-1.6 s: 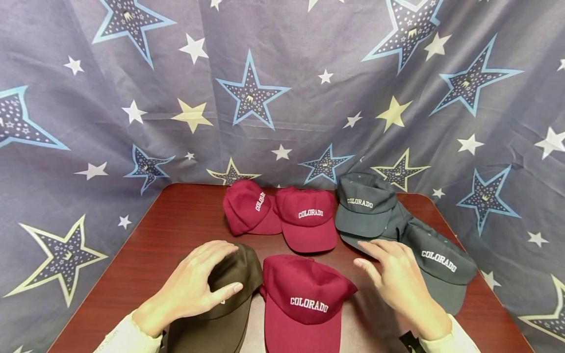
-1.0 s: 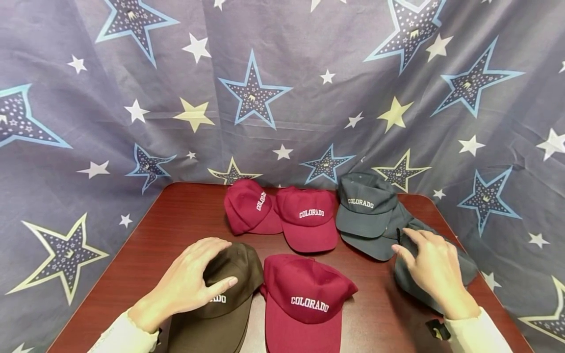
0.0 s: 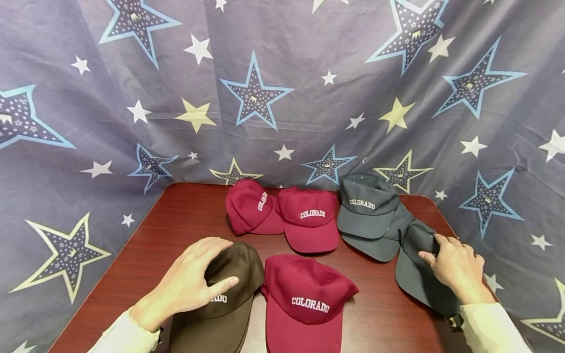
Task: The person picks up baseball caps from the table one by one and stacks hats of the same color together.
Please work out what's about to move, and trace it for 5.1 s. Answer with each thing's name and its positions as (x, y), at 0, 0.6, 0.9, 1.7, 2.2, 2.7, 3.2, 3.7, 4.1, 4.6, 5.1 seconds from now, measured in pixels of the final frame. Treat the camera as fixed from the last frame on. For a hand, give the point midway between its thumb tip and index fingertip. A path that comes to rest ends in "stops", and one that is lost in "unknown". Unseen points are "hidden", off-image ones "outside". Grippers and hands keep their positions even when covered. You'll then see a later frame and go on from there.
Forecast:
dark gray Colorado cap: (428, 265) (427, 265) (427, 268) (432, 277) (419, 293) (412, 304) (405, 309) (404, 312) (402, 312) stops
right hand: (418, 241) (423, 244) (427, 245) (430, 249) (414, 269) (407, 286) (399, 298) (398, 306) (397, 306) (395, 303) (393, 294)

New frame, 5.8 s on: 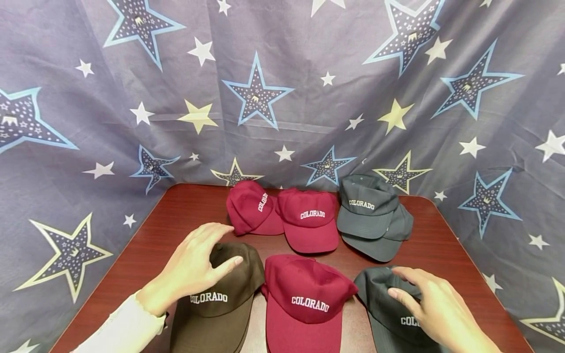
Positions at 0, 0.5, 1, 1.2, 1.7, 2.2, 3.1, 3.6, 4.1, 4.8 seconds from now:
maroon Colorado cap: (252, 208) (252, 208) (252, 208) (252, 208) (252, 208) (255, 208) (255, 211) (252, 214) (245, 209) (240, 194)
left hand: (231, 243) (230, 220) (230, 201) (231, 197) (235, 192) (238, 193) (238, 198) (231, 201) (224, 186) (224, 164)

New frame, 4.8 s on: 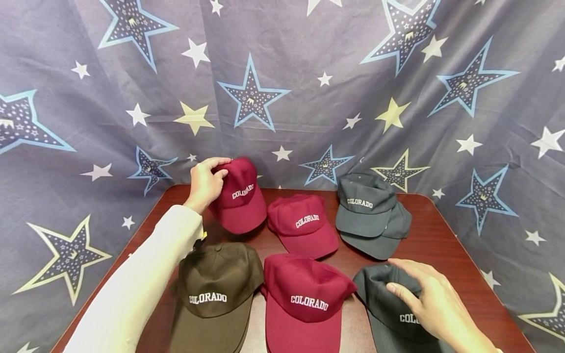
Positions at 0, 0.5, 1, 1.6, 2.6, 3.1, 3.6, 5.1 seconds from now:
maroon Colorado cap: (238, 195) (245, 190) (268, 202) (295, 234) (308, 283) (308, 292) (308, 298) (306, 305)
left hand: (221, 164) (227, 155) (252, 162) (282, 188) (297, 234) (302, 254) (309, 265) (305, 272)

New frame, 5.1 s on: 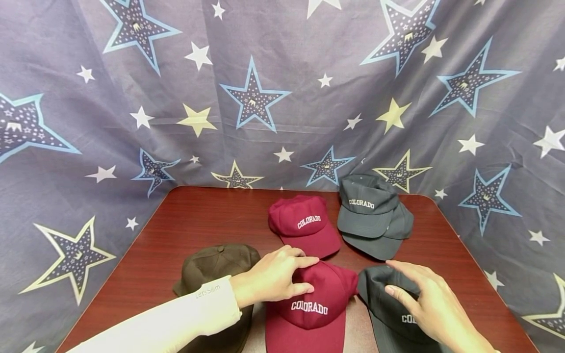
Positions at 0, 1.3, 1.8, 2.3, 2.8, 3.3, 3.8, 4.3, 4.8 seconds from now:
maroon Colorado cap: (305, 226) (305, 226) (305, 226) (308, 225) (307, 225) (309, 229) (307, 222) (311, 211) (316, 205)
left hand: (308, 273) (302, 219) (292, 207) (291, 207) (291, 212) (289, 217) (291, 203) (292, 190) (296, 180)

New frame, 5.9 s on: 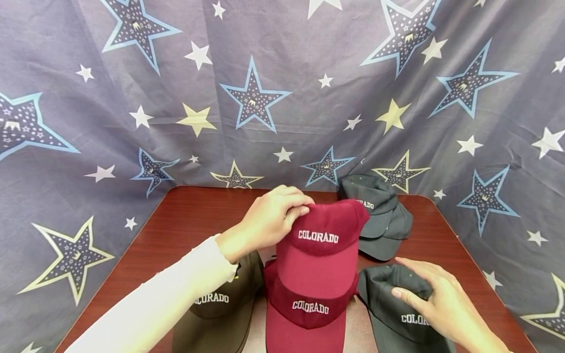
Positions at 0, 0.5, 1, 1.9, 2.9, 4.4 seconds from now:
maroon Colorado cap: (319, 245) (312, 281) (310, 300) stops
left hand: (303, 207) (302, 242) (302, 268) (305, 279) (304, 275) (260, 241)
right hand: (383, 274) (383, 274) (381, 274) (380, 275) (379, 272) (382, 234)

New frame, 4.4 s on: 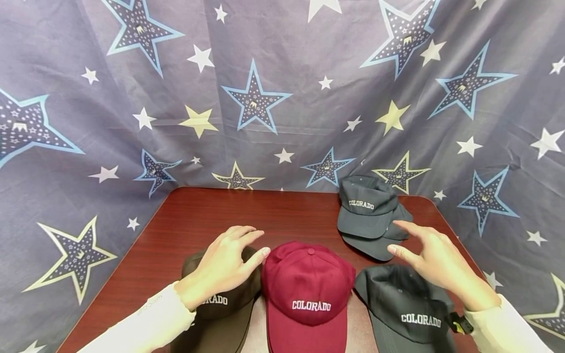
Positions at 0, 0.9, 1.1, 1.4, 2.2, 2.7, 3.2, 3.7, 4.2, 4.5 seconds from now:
dark gray Colorado cap: (366, 206) (366, 206) (366, 206) (366, 206) (366, 206) (365, 206) (365, 212) (366, 209) (376, 209) (380, 213)
left hand: (261, 240) (250, 242) (249, 245) stops
right hand: (381, 234) (377, 214) (376, 210) (371, 207) (357, 195) (354, 195) (362, 198) (367, 193) (381, 191) (386, 195)

